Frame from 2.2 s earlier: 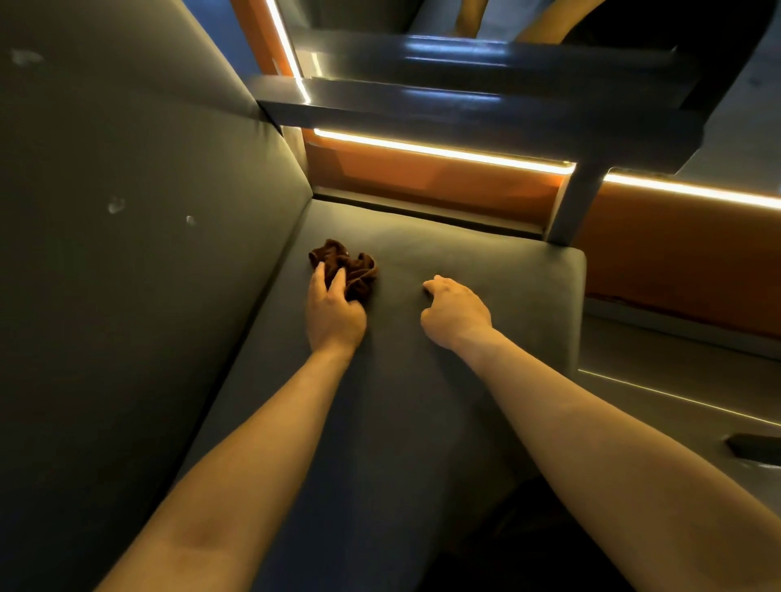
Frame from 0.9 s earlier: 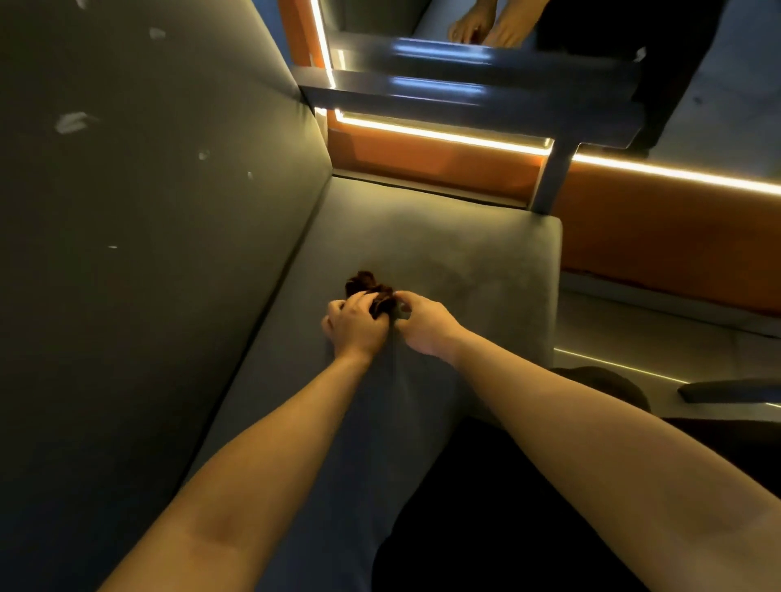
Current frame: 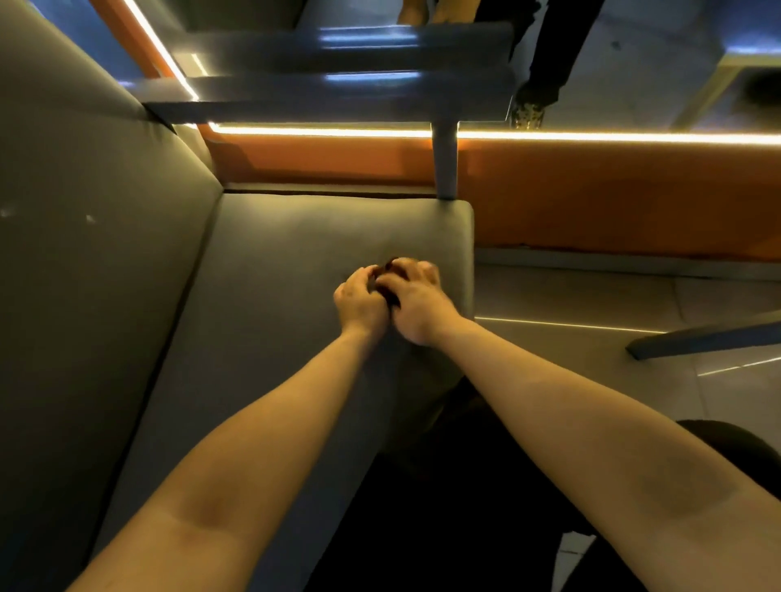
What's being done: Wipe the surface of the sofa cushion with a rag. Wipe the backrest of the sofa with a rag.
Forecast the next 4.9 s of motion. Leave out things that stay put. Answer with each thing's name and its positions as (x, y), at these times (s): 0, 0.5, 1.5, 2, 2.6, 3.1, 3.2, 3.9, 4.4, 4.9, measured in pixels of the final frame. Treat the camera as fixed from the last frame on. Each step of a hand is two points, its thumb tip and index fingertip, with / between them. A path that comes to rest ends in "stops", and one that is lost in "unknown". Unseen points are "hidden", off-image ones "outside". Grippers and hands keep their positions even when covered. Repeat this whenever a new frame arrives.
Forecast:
dark brown rag: (384, 281) (436, 243) (472, 212) (468, 230) (409, 47) outside outside outside outside outside
left hand: (375, 288)/(379, 275) (428, 249)/(415, 222) (457, 268)/(446, 239) (465, 235)/(463, 237) (387, 17)/(402, 51) outside outside outside outside outside
right hand: (388, 304)/(379, 279) (434, 258)/(429, 243) (476, 220)/(473, 207) (483, 224)/(471, 223) outside outside outside outside outside outside

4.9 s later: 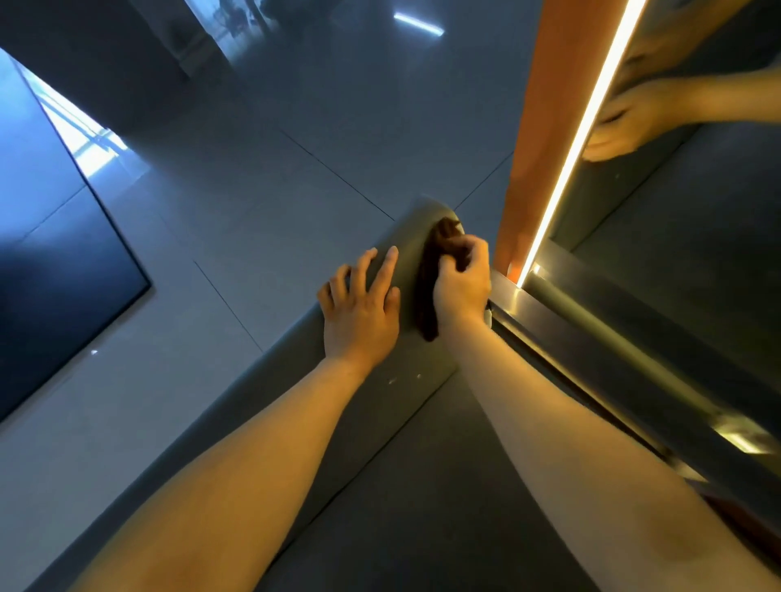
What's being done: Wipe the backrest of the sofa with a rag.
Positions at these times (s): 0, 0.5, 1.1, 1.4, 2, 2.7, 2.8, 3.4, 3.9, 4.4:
dark brown rag: (437, 262) (422, 258) (440, 283) (394, 283) (352, 320) (359, 345) (377, 362) (356, 345) (334, 334) (364, 362)
left hand: (391, 292)/(385, 254) (392, 292)/(387, 255) (387, 293)/(390, 257) (356, 330)/(346, 284) (344, 342)/(337, 300) (341, 360)/(323, 311) (340, 359)/(322, 311) (335, 360)/(322, 310) (341, 361)/(325, 319) (335, 361)/(324, 311)
right hand: (445, 259)/(444, 243) (426, 254)/(428, 242) (443, 284)/(449, 267) (396, 297)/(397, 273) (359, 327)/(358, 316) (360, 340)/(368, 345) (387, 352)/(390, 349) (360, 346)/(356, 340) (340, 326)/(340, 325) (369, 356)/(369, 350)

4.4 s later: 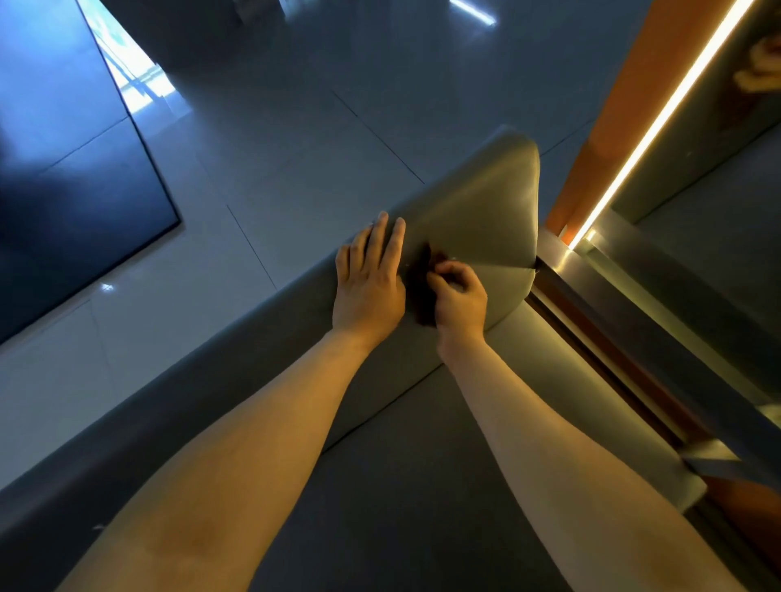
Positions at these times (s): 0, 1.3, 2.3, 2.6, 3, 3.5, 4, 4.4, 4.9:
dark brown rag: (425, 281) (460, 285) (467, 272) (465, 319) (476, 265) (471, 303) (459, 261) (460, 309) (463, 287)
left hand: (395, 277)/(393, 223) (464, 331)/(468, 287) (462, 296)/(472, 265) (461, 328)/(464, 324) (463, 277)/(466, 249) (469, 318)/(468, 299) (430, 312)/(437, 322) (426, 302)/(440, 326) (429, 307)/(446, 329)
right hand: (430, 276)/(432, 269) (467, 288)/(462, 283) (491, 281)/(481, 266) (485, 296)/(475, 285) (492, 265)/(474, 257) (477, 296)/(478, 278) (454, 262)/(460, 255) (464, 308)/(465, 298) (458, 297)/(460, 289)

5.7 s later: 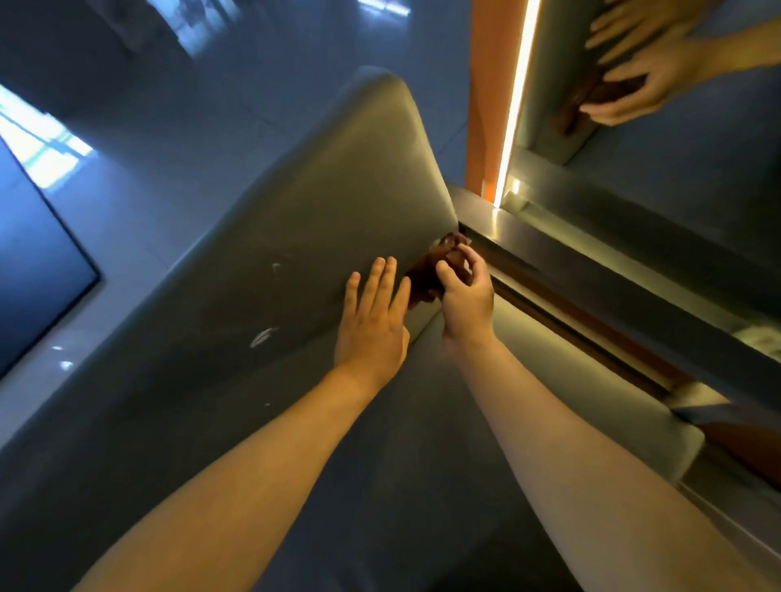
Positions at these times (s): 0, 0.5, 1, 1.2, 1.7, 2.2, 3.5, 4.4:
dark brown rag: (437, 266) (456, 275) (465, 259) (457, 290) (466, 267) (445, 261) (302, 254) (253, 261)
left hand: (397, 322)/(404, 274) (393, 308)/(410, 263) (414, 308)/(425, 265) (412, 304)/(424, 265) (413, 307)/(423, 266) (409, 305)/(418, 264) (253, 293)/(228, 230) (248, 294)/(230, 232)
right hand: (442, 264)/(457, 245) (440, 289)/(453, 269) (453, 277)/(465, 252) (448, 305)/(459, 281) (449, 291)/(460, 266) (434, 294)/(434, 266) (292, 273)/(322, 245) (239, 284)/(250, 257)

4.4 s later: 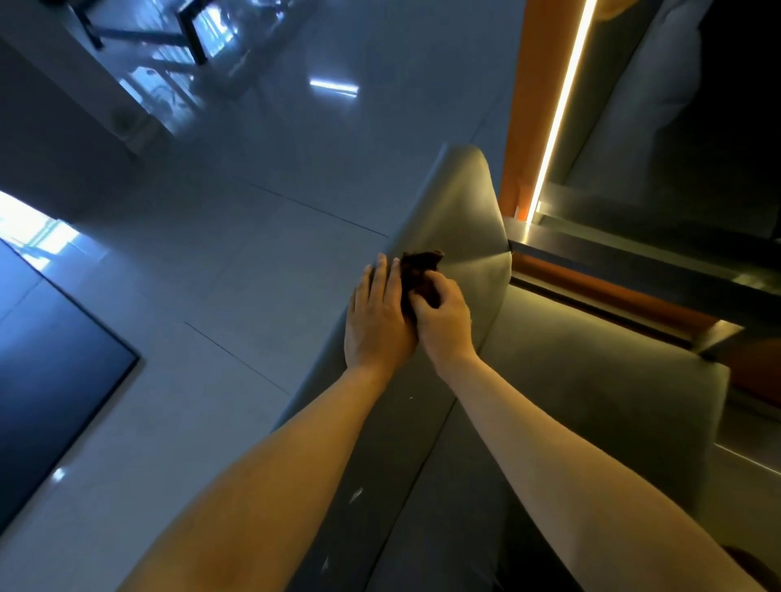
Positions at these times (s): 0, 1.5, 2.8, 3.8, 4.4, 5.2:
dark brown rag: (419, 276) (412, 274) (408, 324) (438, 295) (431, 314) (412, 351)
left hand: (413, 301)/(393, 261) (392, 310)/(376, 274) (386, 335)/(378, 296) (384, 368)/(376, 317) stops
right hand: (413, 293)/(413, 274) (416, 294)/(421, 264) (397, 347)/(396, 333) (434, 300)/(439, 283) (432, 313)/(435, 299) (398, 369)/(399, 354)

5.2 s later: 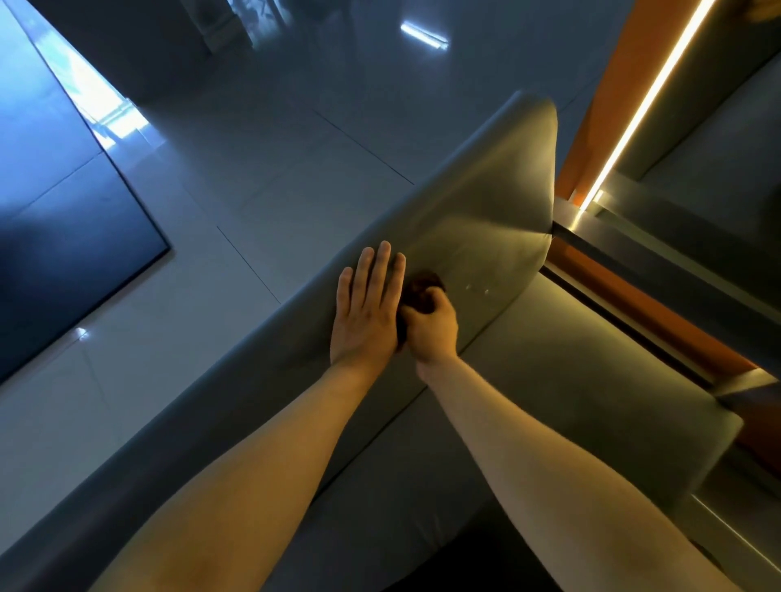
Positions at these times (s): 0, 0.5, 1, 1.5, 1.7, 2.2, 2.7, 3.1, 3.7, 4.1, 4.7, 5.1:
dark brown rag: (419, 295) (448, 259) (465, 244) (481, 288) (488, 298) (489, 319) (471, 293) (482, 307) (479, 309) (472, 291) (475, 295) (469, 263)
left hand: (387, 303)/(390, 252) (380, 309)/(391, 256) (424, 330)/(436, 282) (456, 339)/(457, 297) (456, 335)/(460, 295) (451, 337)/(459, 294) (450, 330)/(444, 289) (443, 337)/(451, 292) (443, 338)/(450, 292) (449, 336)/(450, 291) (453, 335)/(451, 291) (440, 314)/(435, 265)
right hand: (399, 309)/(405, 296) (444, 259)/(454, 245) (450, 253)/(459, 243) (475, 301)/(478, 286) (480, 307)/(483, 294) (484, 324)/(484, 311) (468, 288)/(464, 281) (483, 307)/(482, 300) (483, 305)/(481, 295) (469, 293)/(469, 288) (475, 294)/(471, 287) (476, 257)/(470, 257)

